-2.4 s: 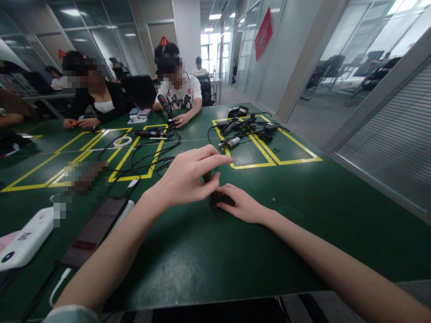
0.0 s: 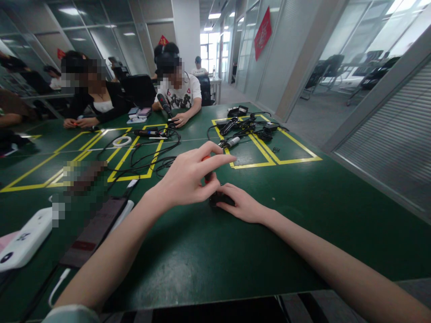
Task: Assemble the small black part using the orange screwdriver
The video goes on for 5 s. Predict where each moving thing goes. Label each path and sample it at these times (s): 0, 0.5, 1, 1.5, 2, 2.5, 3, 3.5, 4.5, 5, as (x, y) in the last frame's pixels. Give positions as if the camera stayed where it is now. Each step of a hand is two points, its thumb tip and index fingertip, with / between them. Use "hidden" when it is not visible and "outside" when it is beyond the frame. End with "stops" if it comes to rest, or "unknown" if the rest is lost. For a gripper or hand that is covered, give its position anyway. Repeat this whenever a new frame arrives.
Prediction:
orange and black screwdriver: (208, 175) (208, 174) (207, 173) (207, 172) (211, 172) (214, 167) (211, 165) (204, 166) (211, 167) (216, 160)
left hand: (214, 172)/(233, 161) (213, 169)/(231, 162) (214, 170)/(234, 157) (213, 167)/(231, 161) (220, 168)/(227, 170) (218, 169)/(234, 173) (218, 173)/(238, 177) (213, 178)/(230, 178) (216, 170)/(226, 169) (218, 162)/(226, 157)

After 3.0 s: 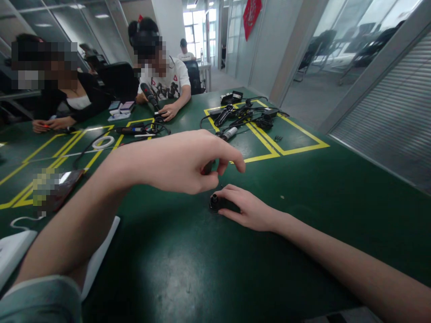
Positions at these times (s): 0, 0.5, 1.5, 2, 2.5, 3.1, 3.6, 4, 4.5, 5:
orange and black screwdriver: (208, 168) (199, 171) (208, 170) (213, 160) (210, 166) (214, 185) (210, 183) (205, 172) (205, 179) (209, 175)
left hand: (217, 178)/(243, 181) (212, 185)/(233, 183) (215, 174)/(227, 170) (216, 162)/(225, 155) (217, 168)/(228, 163) (221, 182)/(253, 168) (240, 163)/(237, 175) (222, 170)/(237, 164) (211, 179)/(234, 170) (216, 177)/(230, 165)

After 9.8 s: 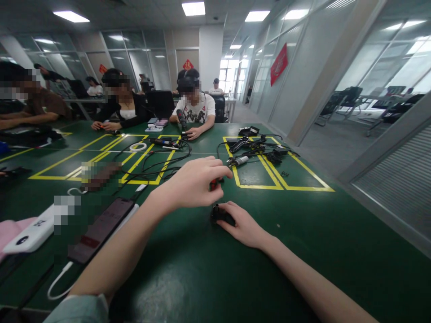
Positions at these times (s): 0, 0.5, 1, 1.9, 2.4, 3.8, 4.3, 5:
left hand: (217, 185)/(228, 182) (217, 187)/(234, 180) (219, 185)/(235, 182) (218, 186)/(241, 173) (223, 185)/(247, 168) (223, 186)/(241, 177) stops

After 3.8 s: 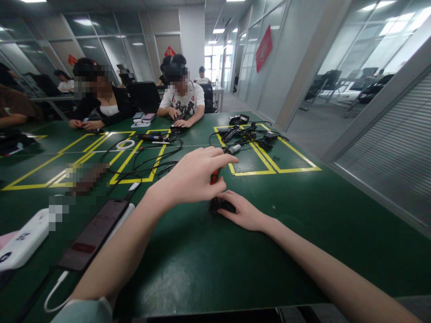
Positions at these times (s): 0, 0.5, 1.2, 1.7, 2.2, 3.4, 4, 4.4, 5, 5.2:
right hand: (219, 210)/(211, 201) (218, 210)/(212, 201) (219, 210)/(212, 201) (219, 210)/(213, 201) (228, 199)/(220, 193) (229, 197)/(218, 198) (227, 201)/(218, 200) (227, 201)/(220, 201) (267, 178)/(261, 176) (257, 176)/(252, 175)

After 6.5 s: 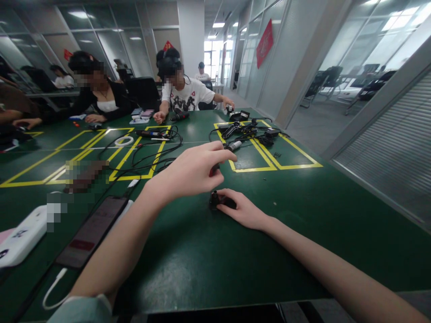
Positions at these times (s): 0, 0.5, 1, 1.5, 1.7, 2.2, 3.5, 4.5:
left hand: (217, 169)/(234, 162) (219, 168)/(235, 162) (218, 170)/(235, 161) (218, 168)/(235, 159) (218, 168)/(238, 160) (223, 170)/(236, 164) (216, 168)/(226, 166) (228, 156)/(222, 181)

